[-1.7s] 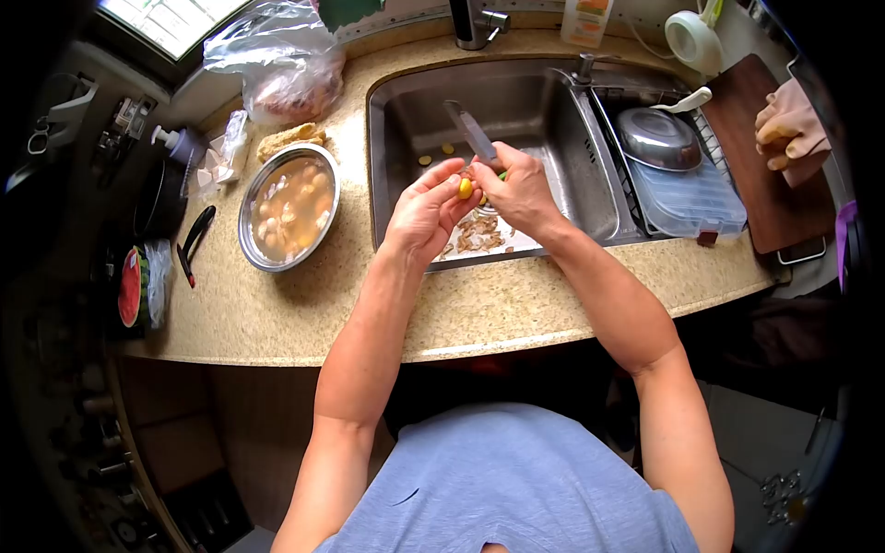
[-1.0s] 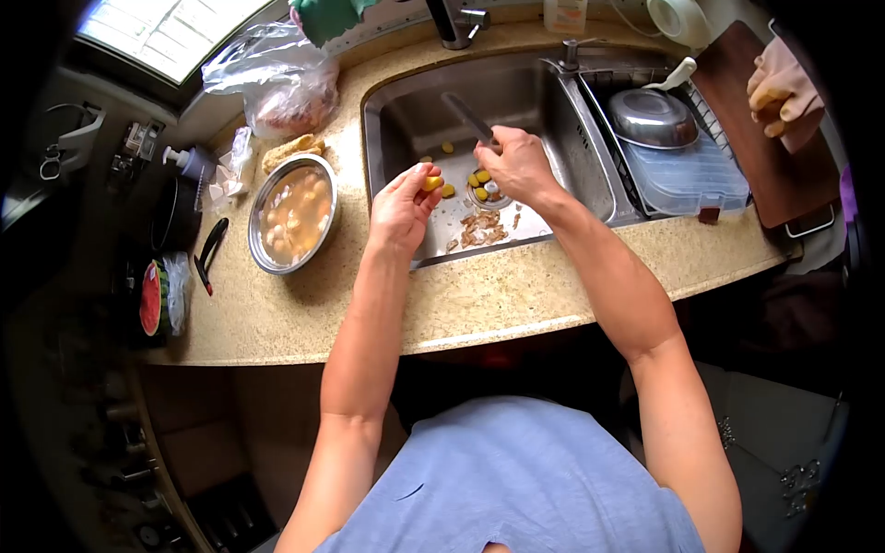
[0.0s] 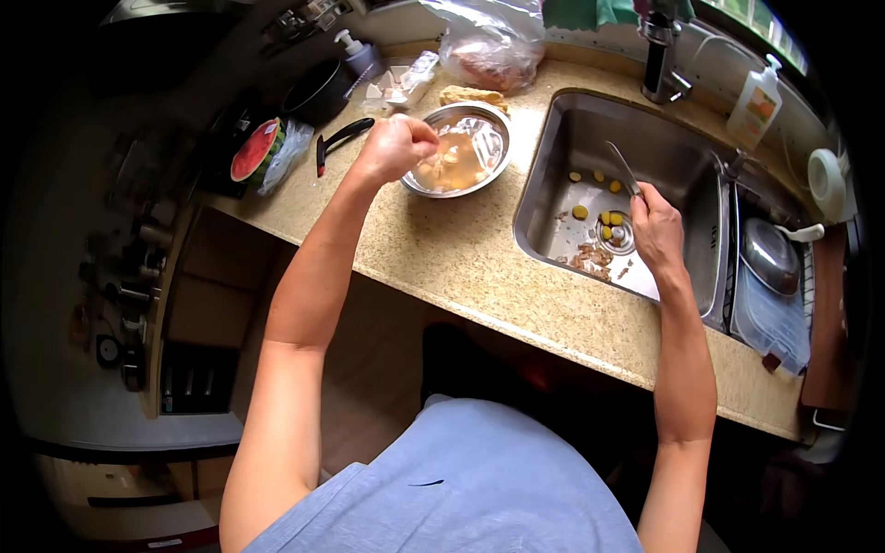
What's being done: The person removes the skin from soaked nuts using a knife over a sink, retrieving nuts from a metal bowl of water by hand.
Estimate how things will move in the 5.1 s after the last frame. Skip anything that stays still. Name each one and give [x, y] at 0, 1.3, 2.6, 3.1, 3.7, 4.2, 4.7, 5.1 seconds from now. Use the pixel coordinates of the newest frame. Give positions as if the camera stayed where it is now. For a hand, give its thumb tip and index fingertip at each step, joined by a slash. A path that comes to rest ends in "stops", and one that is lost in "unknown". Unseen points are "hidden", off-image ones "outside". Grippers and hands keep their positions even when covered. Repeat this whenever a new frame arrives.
kitchen knife with green handle: [629, 176] [622, 163] [626, 168] [646, 168] [615, 171] [613, 171] [624, 172] [622, 169]
small yellow nut: hidden [590, 159] [603, 176] [618, 191] [601, 172] stops
left hand: [436, 148]/[439, 144] [583, 160]/[591, 153] [600, 169]/[607, 164] [611, 183]/[626, 178] [590, 166]/[603, 158] [590, 168]/[602, 159] [600, 176]/[608, 162] [605, 176]/[612, 164]
right hand: [639, 195]/[635, 187] [633, 185]/[630, 191] [628, 190]/[629, 205] [632, 185]/[631, 192] [625, 192]/[631, 205] [626, 193]/[630, 206] [633, 191]/[637, 205] [634, 189]/[639, 204]

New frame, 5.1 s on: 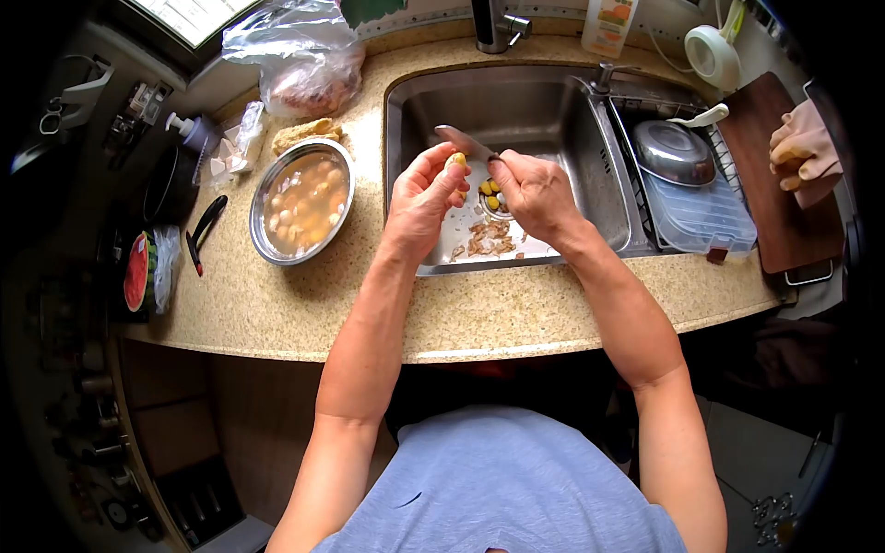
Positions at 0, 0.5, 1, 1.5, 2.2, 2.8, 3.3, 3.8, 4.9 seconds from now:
kitchen knife with green handle: [474, 148] [467, 160] [490, 138] [519, 129] [469, 149] [493, 137] [467, 151] [478, 143] [476, 146]
small yellow nut: [456, 162] [450, 168] [472, 177] [461, 165] [448, 158] [472, 165] [440, 156] [450, 157] [456, 159]
left hand: [457, 166]/[462, 148] [464, 173]/[465, 156] [480, 185]/[473, 169] [451, 166]/[465, 151] [441, 162]/[448, 140] [465, 168]/[476, 149] [431, 157]/[444, 137] [431, 153]/[463, 154] [444, 160]/[458, 141]
right hand: [495, 164]/[507, 176] [493, 168]/[507, 181] [485, 170]/[485, 171] [506, 148]/[506, 153] [489, 167]/[498, 180] [484, 166]/[486, 168] [488, 171]/[496, 174] stops

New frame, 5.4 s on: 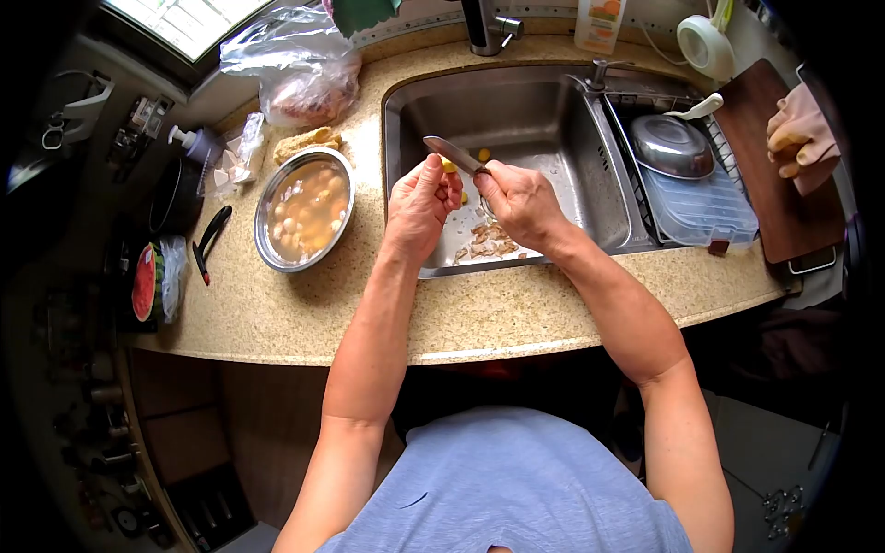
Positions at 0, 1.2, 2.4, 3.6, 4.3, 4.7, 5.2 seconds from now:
kitchen knife with green handle: [462, 159] [488, 135] [509, 127] [476, 143] [468, 165] stops
small yellow nut: [447, 166] [465, 176] [461, 171] [446, 169] [449, 177] [440, 177] [435, 175]
left hand: [430, 160]/[455, 162] [472, 181]/[474, 165] [466, 182]/[463, 157] [450, 173]/[447, 154] [469, 187]/[437, 149] [461, 184]/[425, 151] [454, 180]/[419, 154]
right hand: [481, 177]/[490, 189] [484, 166]/[485, 164] [499, 153]/[504, 154] [487, 166]/[494, 169] [484, 182]/[495, 193] stops

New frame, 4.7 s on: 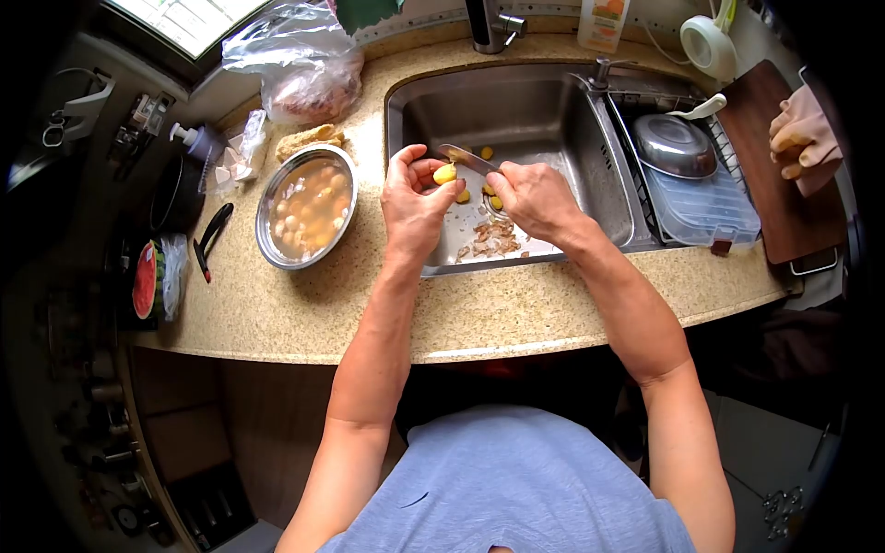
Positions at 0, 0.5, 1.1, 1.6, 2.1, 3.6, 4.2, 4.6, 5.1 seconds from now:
kitchen knife with green handle: [477, 163] [475, 166] [476, 160] [469, 161] [493, 141] [470, 160] [474, 158] stops
small yellow nut: [444, 174] [438, 172] [447, 172] [451, 174] [474, 179] [455, 165] [453, 168] stops
left hand: [464, 182]/[428, 148] [458, 178]/[422, 151] [464, 176]/[435, 155] [464, 180]/[443, 158] [481, 187]/[474, 173] [450, 171]/[453, 155] [435, 161]/[450, 150] [433, 159]/[449, 155] [435, 163]/[453, 157]
right hand: [492, 177]/[507, 188] [488, 179]/[504, 193] [491, 174]/[501, 190] [486, 175]/[498, 190] [492, 171]/[496, 174] [488, 173]/[502, 187] [486, 175]/[498, 190] [486, 173]/[497, 188] [491, 172]/[505, 187]

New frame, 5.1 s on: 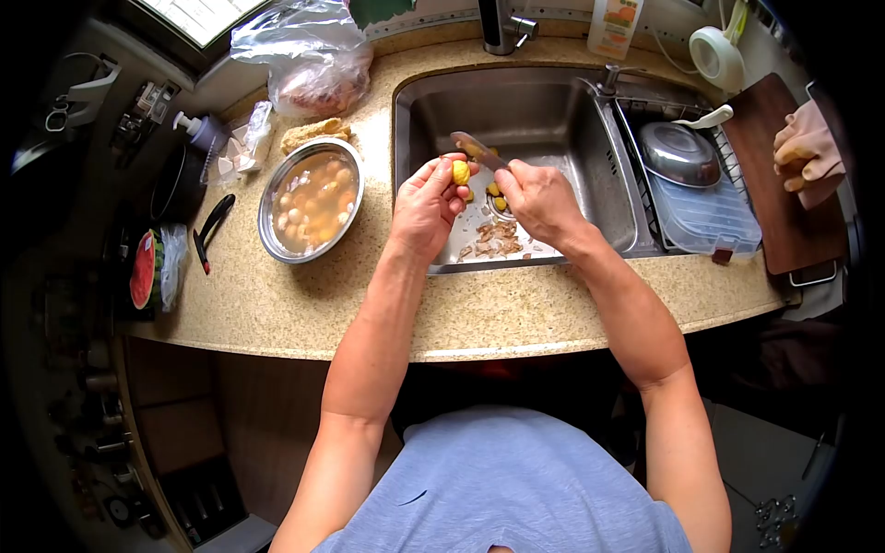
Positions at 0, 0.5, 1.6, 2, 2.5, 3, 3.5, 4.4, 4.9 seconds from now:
kitchen knife with green handle: [485, 156] [479, 154] [499, 142] [521, 141] [523, 130] [509, 143] [503, 150] [499, 153] [484, 143]
small yellow nut: [460, 171] [463, 164] [460, 169] [467, 171] [474, 172] stops
small yellow nut with brown skin: hidden hidden hidden hidden hidden hidden hidden [309, 178] [458, 156]
left hand: [444, 161]/[461, 156] [452, 166]/[458, 152] [452, 162]/[462, 150] [491, 193]/[494, 195] [474, 162]/[473, 150] [288, 202]/[286, 194] [316, 222]/[314, 217] [312, 190]/[306, 174] [470, 163]/[466, 147]
right hand: [500, 173]/[513, 188] [494, 174]/[502, 189] [505, 168]/[510, 173] [538, 170]/[532, 164] [530, 157]/[530, 155] [515, 164]/[524, 167] [509, 167]/[524, 173] [509, 176]/[519, 178] [504, 160]/[507, 172]

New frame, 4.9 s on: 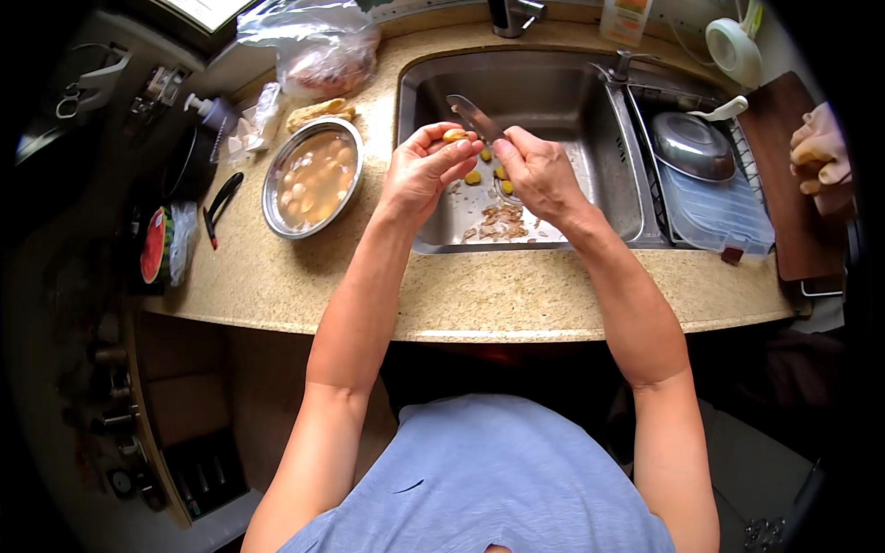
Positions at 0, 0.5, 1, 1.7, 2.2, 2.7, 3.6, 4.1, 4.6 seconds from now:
kitchen knife with green handle: [481, 123] [478, 135] [477, 136] [477, 146] [486, 124] [501, 118] [478, 131] stops
small yellow nut with brown skin: [455, 135] [459, 143] [464, 148] [467, 156] [466, 145] [479, 152] [458, 137] stops
left hand: [466, 143]/[464, 127] [466, 149]/[470, 132] [471, 156]/[478, 142] [477, 167]/[483, 153] [472, 154]/[476, 134] [478, 152]/[487, 138] [447, 139]/[456, 126] [452, 143]/[460, 126] [453, 145]/[461, 128]
right hand: [500, 140]/[505, 152] [495, 149]/[505, 164] [499, 155]/[512, 165] [496, 160]/[508, 170] [497, 148]/[505, 156] [494, 145]/[498, 147] [498, 147]/[510, 163] stops

